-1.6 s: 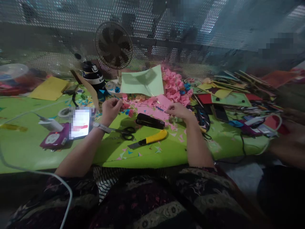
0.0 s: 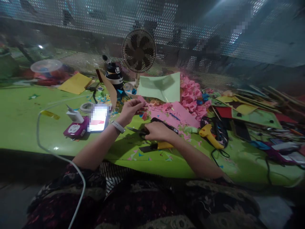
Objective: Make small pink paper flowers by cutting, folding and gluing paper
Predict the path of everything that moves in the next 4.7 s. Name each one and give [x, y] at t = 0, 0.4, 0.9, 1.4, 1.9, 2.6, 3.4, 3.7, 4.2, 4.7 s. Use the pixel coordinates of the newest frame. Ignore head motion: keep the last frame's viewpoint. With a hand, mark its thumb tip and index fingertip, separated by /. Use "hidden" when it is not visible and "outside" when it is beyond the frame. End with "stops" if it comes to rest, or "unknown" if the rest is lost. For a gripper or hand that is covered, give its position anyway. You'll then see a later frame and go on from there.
black-handled scissors: [139, 132] [159, 115] [159, 118] [160, 120] stops
small folded pink paper piece: [141, 101] [139, 96] [145, 101] [147, 106] stops
left hand: [146, 102]/[143, 104] [144, 99]/[141, 99] [149, 105]/[145, 104] [153, 109]/[150, 109] [151, 112]/[149, 104] [150, 113]/[151, 105] [150, 113]/[151, 104] [150, 113]/[151, 104] [148, 108]/[145, 109] [149, 107]/[146, 110]
right hand: [147, 137]/[147, 134] [162, 123]/[164, 120] [159, 124]/[163, 122] [158, 125]/[162, 123] [159, 128]/[163, 125] [160, 127]/[162, 124] stops

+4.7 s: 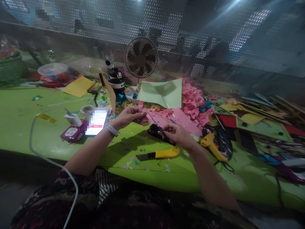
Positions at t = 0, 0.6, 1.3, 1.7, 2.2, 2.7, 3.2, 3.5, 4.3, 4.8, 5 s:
black-handled scissors: [159, 128] [158, 128] [159, 128] [157, 130] [166, 128] [167, 122] hidden hidden hidden [164, 120] [164, 120]
small folded pink paper piece: [144, 113] [145, 114] [145, 115] [145, 117] [143, 112] [140, 106] [149, 114] [149, 115] [154, 119] [150, 116] [149, 116]
left hand: [147, 114]/[144, 116] [148, 115]/[146, 118] [147, 117]/[148, 117] [145, 119]/[152, 116] [141, 113]/[142, 111] [141, 109]/[138, 111] [150, 113]/[145, 118] [151, 113]/[144, 119] [154, 122]/[151, 123] [151, 116]/[148, 118] [151, 116]/[149, 118]
right hand: [158, 133]/[162, 133] [157, 134]/[162, 134] [157, 133]/[161, 134] [155, 136]/[161, 136] [162, 128]/[165, 129] [170, 120]/[171, 125] [150, 120]/[151, 117] [148, 119]/[151, 120] [157, 121]/[158, 122] [177, 120]/[177, 119] [176, 125]/[175, 123]

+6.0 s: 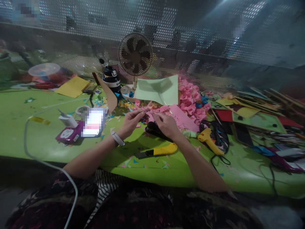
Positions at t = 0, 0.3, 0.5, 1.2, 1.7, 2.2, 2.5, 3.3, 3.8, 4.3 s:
left hand: [146, 112]/[148, 112] [147, 114]/[148, 113] [146, 114]/[149, 114] [147, 115]/[148, 119] [147, 116]/[147, 121] [145, 113]/[144, 118] [146, 113]/[145, 115] [145, 111]/[143, 115] [147, 113]/[145, 114] [147, 114]/[147, 113]
right hand: [152, 114]/[154, 122] [152, 115]/[153, 123] [152, 116]/[154, 124] [151, 117]/[157, 128] [150, 119]/[157, 131] [144, 123]/[146, 123] [148, 118]/[147, 120] stops

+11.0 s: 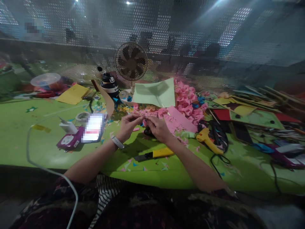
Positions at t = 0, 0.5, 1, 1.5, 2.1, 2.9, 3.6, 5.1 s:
small folded pink paper piece: [144, 118] [144, 118] [145, 118] [143, 118] [138, 113] [141, 115] [149, 120] [146, 120]
thin blue pen: [149, 120] [148, 120] [148, 120] [148, 120] [147, 120] [154, 117] [157, 116] [152, 120]
left hand: [144, 117]/[141, 120] [144, 118]/[142, 120] [144, 118]/[143, 118] [144, 117]/[141, 119] [139, 112]/[136, 116] [141, 115]/[138, 117] [146, 119]/[147, 120] [146, 119]/[144, 120]
right hand: [146, 121]/[142, 118] [145, 122]/[143, 117] [147, 121]/[142, 118] [145, 122]/[142, 119] [146, 121]/[143, 121] [148, 118]/[150, 121] [150, 115]/[153, 117] [148, 119]/[152, 127]

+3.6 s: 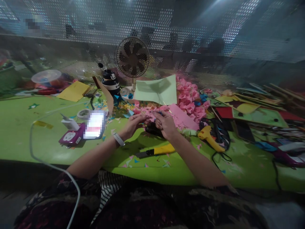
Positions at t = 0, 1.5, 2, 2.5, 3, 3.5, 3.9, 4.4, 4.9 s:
small folded pink paper piece: [150, 117] [147, 117] [147, 118] [144, 114] stops
thin blue pen: [159, 113] [154, 118] [153, 120] [150, 118] stops
left hand: [148, 116]/[148, 117] [147, 116]/[146, 117] [148, 118]/[146, 119] [144, 113]/[141, 118] [145, 115]/[144, 116] stops
right hand: [151, 112]/[154, 114] [150, 116]/[153, 124] [150, 119]/[155, 127] [146, 120]/[144, 118] [147, 119]/[144, 119] [146, 120]/[144, 120] [144, 122]/[144, 122] [147, 118]/[144, 117] [146, 118]/[145, 119]

